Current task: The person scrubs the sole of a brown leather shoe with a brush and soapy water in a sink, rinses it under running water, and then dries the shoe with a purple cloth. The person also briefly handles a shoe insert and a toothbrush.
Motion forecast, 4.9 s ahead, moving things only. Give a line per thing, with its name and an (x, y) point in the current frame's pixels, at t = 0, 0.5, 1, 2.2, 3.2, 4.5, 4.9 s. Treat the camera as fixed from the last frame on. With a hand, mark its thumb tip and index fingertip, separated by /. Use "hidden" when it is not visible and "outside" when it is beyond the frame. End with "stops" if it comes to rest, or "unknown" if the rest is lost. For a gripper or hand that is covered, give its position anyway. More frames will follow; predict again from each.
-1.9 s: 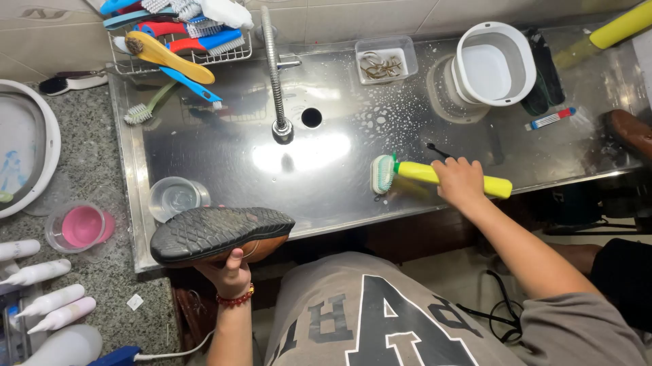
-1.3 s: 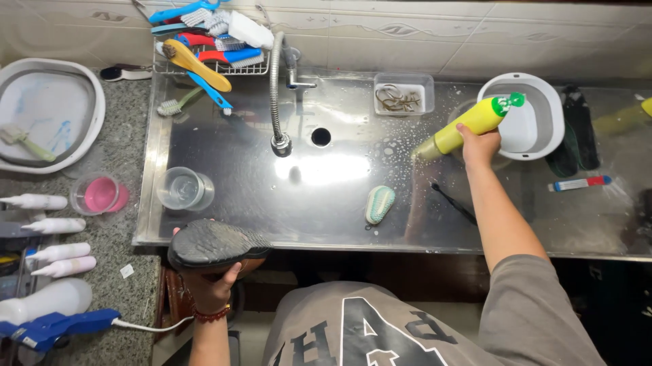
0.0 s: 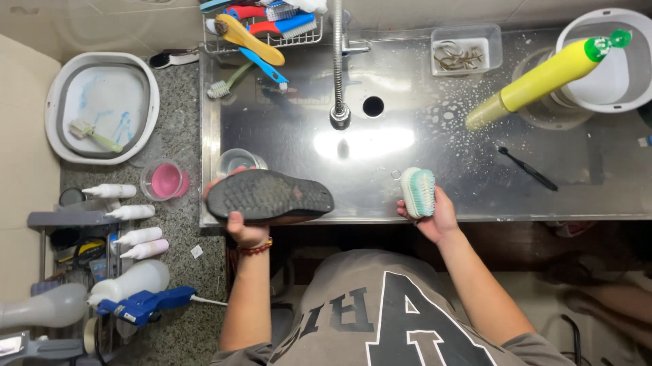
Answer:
brown leather shoe with black sole: (269, 197) (305, 178) (320, 174) (305, 174) (308, 185) (287, 180) (299, 180)
white and teal scrub brush: (418, 192) (436, 191) (336, 171) (328, 183) (325, 161) (301, 181) (322, 181)
left hand: (238, 210)/(217, 176) (303, 188)/(286, 154) (294, 169)/(307, 155) (282, 166)/(291, 160) (282, 167)/(298, 161) (266, 173)/(281, 165) (269, 175)/(280, 166)
right hand: (437, 180)/(410, 182) (451, 186)/(445, 166) (343, 186)/(341, 154) (320, 193)/(330, 165) (308, 176)/(313, 143) (300, 189)/(304, 160) (317, 188)/(320, 162)

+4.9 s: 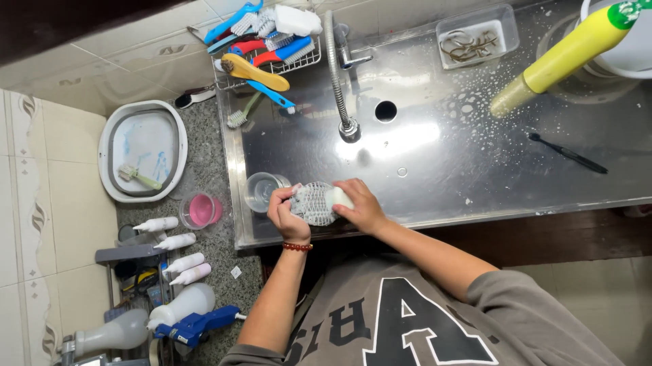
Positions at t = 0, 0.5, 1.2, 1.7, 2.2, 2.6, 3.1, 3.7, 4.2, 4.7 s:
brown leather shoe with black sole: (315, 203) (316, 203) (315, 204) (306, 200) (315, 205) (316, 202) (317, 195) (319, 200) (333, 206) (327, 209)
white and teal scrub brush: (340, 199) (325, 174) (333, 200) (330, 212) (328, 183) (317, 178) (332, 192) (333, 194) (341, 183) (336, 187)
left hand: (286, 202)/(296, 192) (287, 204)/(296, 195) (293, 200)/(306, 192) (272, 192)/(287, 186) (287, 200)/(294, 196) (291, 198)/(298, 196) (295, 189)/(304, 185) (298, 193)/(307, 187) (300, 192)/(313, 190) (301, 205)/(309, 202)
right hand: (333, 209)/(334, 183) (323, 186)/(322, 163) (325, 211)/(326, 179) (326, 228)/(325, 198) (320, 189)/(320, 165) (313, 189)/(311, 163) (325, 206)/(323, 178) (326, 201)/(327, 173) (326, 198)/(323, 169) (343, 194)/(337, 178)

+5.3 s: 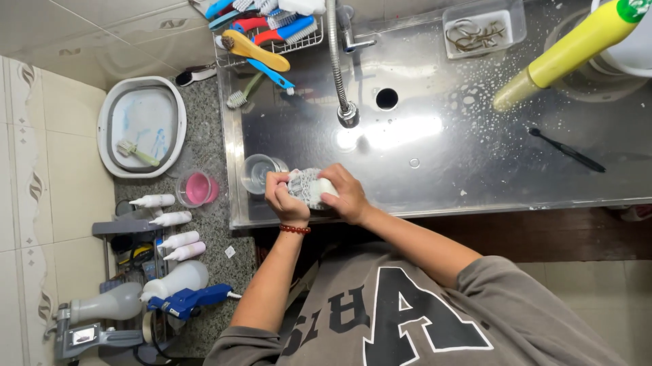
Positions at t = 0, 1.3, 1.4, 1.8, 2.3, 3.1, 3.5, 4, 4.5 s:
brown leather shoe with black sole: (307, 189) (303, 195) (313, 203) (293, 194) (299, 194) (300, 199) (298, 205) (304, 190) (293, 188)
white and teal scrub brush: (325, 191) (311, 190) (318, 185) (299, 190) (330, 203) (304, 175) (314, 182) (324, 186) (310, 185)
left hand: (282, 184)/(290, 181) (282, 189)/(297, 187) (280, 189)/(296, 187) (270, 190)/(283, 189) (271, 178)/(276, 182) (270, 191)/(280, 193) (267, 194)/(278, 193) (274, 180)/(289, 171) (268, 179)/(281, 174)
right hand: (326, 201)/(324, 182) (308, 204)/(299, 174) (308, 198)/(301, 168) (299, 196)/(295, 169) (324, 207)/(321, 190) (311, 177)/(305, 161) (314, 185)/(309, 171) (321, 192)/(320, 169) (312, 196)/(310, 173)

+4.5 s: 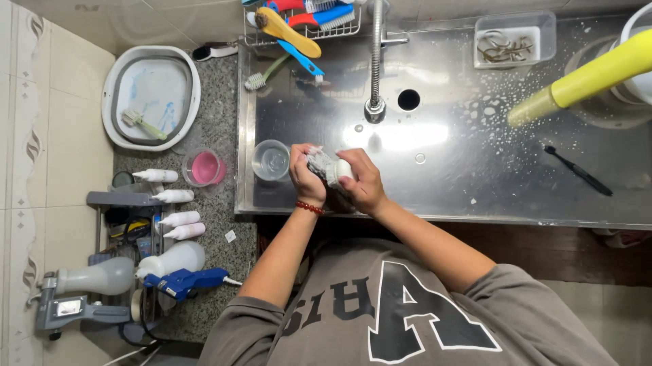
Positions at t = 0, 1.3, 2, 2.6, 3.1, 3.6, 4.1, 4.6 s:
brown leather shoe with black sole: (325, 173) (324, 175) (322, 177) (326, 182) (333, 187) (332, 178) (311, 182) (309, 183)
white and teal scrub brush: (342, 172) (342, 175) (340, 173) (341, 165) (348, 166) (344, 156) (337, 186) (312, 167)
left hand: (301, 161)/(314, 158) (299, 157)/(308, 153) (299, 161)/(313, 161) (299, 162)/(313, 164) (309, 163)/(324, 166) (311, 158)/(327, 163) (285, 159)/(296, 166) (284, 165)/(300, 165)
right hand: (344, 183)/(344, 159) (337, 177)/(341, 160) (330, 176)/(336, 155) (327, 178)/(336, 157) (332, 176)/(341, 154) (330, 173)/(337, 151) (329, 187)/(335, 171) (305, 173)/(313, 153)

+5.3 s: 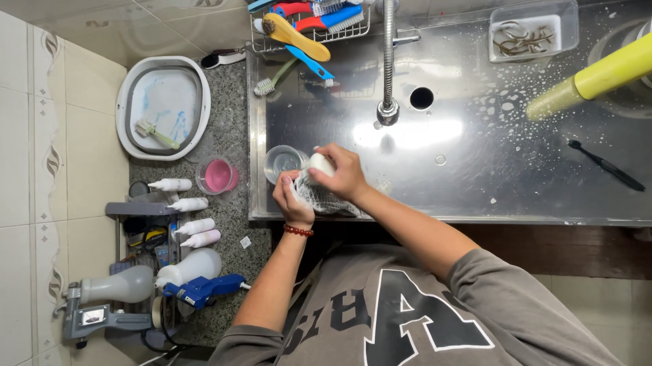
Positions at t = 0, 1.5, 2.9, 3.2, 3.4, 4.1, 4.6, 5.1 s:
brown leather shoe with black sole: (321, 195) (316, 198) (322, 207) (337, 176) (341, 175) (327, 182) (325, 195) (329, 189)
white and teal scrub brush: (321, 166) (356, 189) (366, 181) (365, 172) (367, 171) (350, 174) (337, 197) (337, 185)
left hand: (284, 181)/(301, 179) (274, 184)/(287, 183) (298, 208)/(302, 172) (331, 187)/(326, 165) (332, 191)/(328, 166) (334, 204)/(320, 168) (336, 211)/(329, 181) (344, 209)/(337, 176)
right hand: (313, 177)/(322, 159) (345, 189)/(354, 179) (362, 154)/(341, 157) (364, 140)/(341, 137) (374, 141)/(351, 136) (341, 178)/(349, 153) (328, 204)/(327, 177) (338, 193)/(337, 167)

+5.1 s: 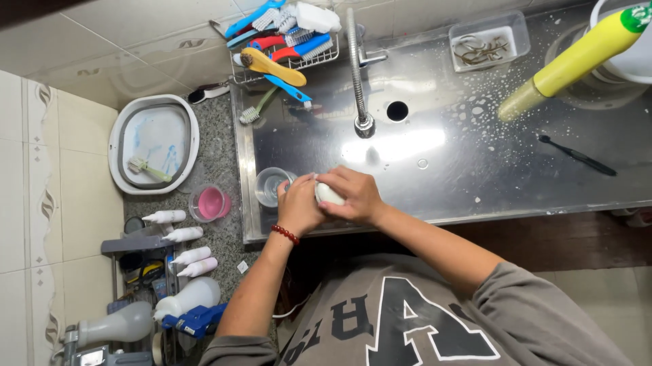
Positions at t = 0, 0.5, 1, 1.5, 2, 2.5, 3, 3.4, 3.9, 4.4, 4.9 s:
brown leather shoe with black sole: (322, 198) (329, 189) (332, 184) (338, 197) (344, 198) (348, 188) (352, 187) (355, 189) (338, 204) (333, 204) (332, 207)
white and teal scrub brush: (329, 193) (352, 189) (358, 182) (366, 186) (347, 172) (372, 188) (352, 171) (356, 173) (352, 182) (353, 190) (356, 203)
left hand: (339, 216)/(329, 184) (340, 207)/(327, 180) (342, 195)/(316, 175) (334, 196)/(307, 188) (351, 197)/(321, 183) (363, 200)/(336, 170) (367, 197)/(347, 174) (367, 196)/(349, 179) (349, 220)/(337, 186) (344, 223)/(330, 189) (340, 222)/(329, 187)
right hand: (331, 201)/(327, 175) (347, 199)/(346, 176) (352, 192)/(353, 164) (365, 195)/(364, 175) (346, 180)/(344, 155) (358, 200)/(366, 169) (350, 190)/(355, 157) (348, 188)/(353, 154) (345, 197)/(343, 170) (343, 202)/(340, 179) (345, 215)/(340, 190)

